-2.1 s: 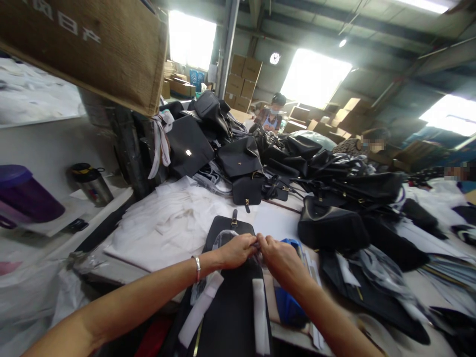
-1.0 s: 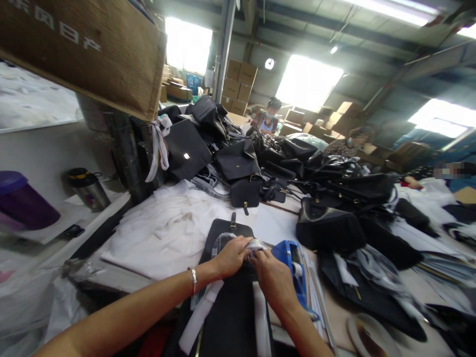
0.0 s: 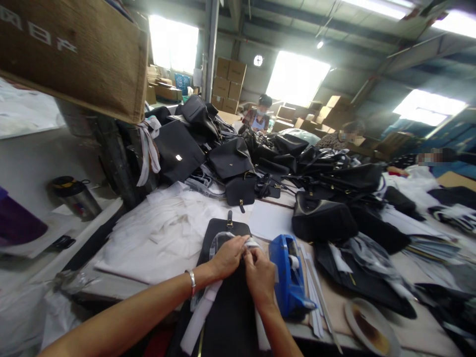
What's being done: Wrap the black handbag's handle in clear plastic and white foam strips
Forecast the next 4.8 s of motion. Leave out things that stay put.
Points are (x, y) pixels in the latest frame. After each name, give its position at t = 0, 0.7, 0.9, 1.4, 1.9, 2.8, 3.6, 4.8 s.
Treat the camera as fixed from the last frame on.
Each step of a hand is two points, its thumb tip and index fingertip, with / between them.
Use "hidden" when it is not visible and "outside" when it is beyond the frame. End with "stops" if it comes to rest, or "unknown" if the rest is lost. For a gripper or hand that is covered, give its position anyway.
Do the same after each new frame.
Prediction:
coiled bag strap in clear plastic: (250, 247) (252, 258) (250, 256) (253, 250) (247, 242) (243, 257) (245, 265) (246, 273)
white foam strip: (261, 332) (261, 332) (261, 332) (261, 332) (261, 332) (261, 332) (261, 332) (261, 315)
left hand: (244, 246)/(251, 238) (251, 249)/(260, 240) (252, 245)/(261, 241) (247, 255)/(255, 253) (243, 249)/(248, 248) (237, 251)/(245, 244) (249, 261)/(238, 271) (251, 275)/(244, 284)
right hand: (250, 251)/(246, 258) (253, 248)/(252, 241) (253, 245)/(254, 239) (258, 240)/(262, 237) (250, 237)/(255, 231) (243, 265)/(248, 249) (272, 286)/(270, 279) (259, 311)/(256, 299)

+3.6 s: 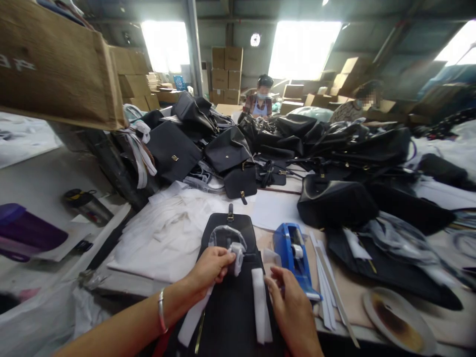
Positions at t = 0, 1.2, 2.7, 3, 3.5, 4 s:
coiled bag strap in clear plastic: (236, 258) (240, 266) (246, 273) (246, 274) stops
white foam strip: (260, 305) (252, 308) (255, 317) (255, 319) stops
left hand: (239, 253)/(230, 264) (241, 268)/(237, 277) (249, 289)/(250, 297) (247, 288)/(251, 297) (248, 293)/(252, 292) (249, 296)/(255, 292)
right hand: (267, 278)/(267, 270) (256, 303)/(254, 291) (258, 298)/(258, 295) (259, 303)/(259, 284) (261, 303)/(253, 291) (260, 304)/(253, 291)

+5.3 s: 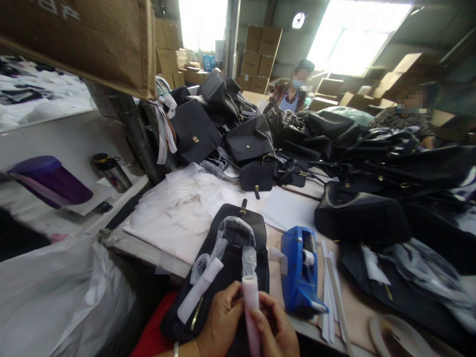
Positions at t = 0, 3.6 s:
right hand: (257, 310)/(254, 297) (381, 327)/(386, 324)

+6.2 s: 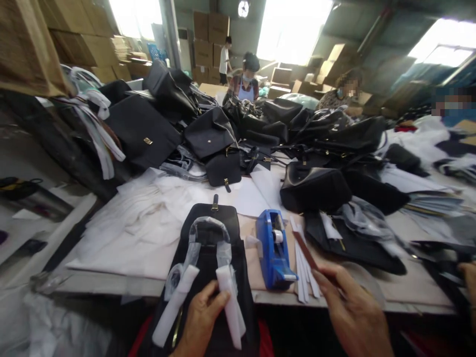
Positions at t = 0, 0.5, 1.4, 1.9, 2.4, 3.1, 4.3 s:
long thin brown strip: (315, 268) (272, 296) (271, 290) (263, 304) (243, 285) (240, 285) (264, 300)
left hand: (229, 290)/(233, 288) (228, 291)/(231, 286) (229, 290)/(230, 277) unknown
right hand: (315, 278)/(312, 274) (276, 296)/(265, 296) (261, 284)/(250, 284) (253, 301)/(246, 294) (242, 283)/(235, 287) (233, 283)/(231, 290) (264, 305)/(263, 304)

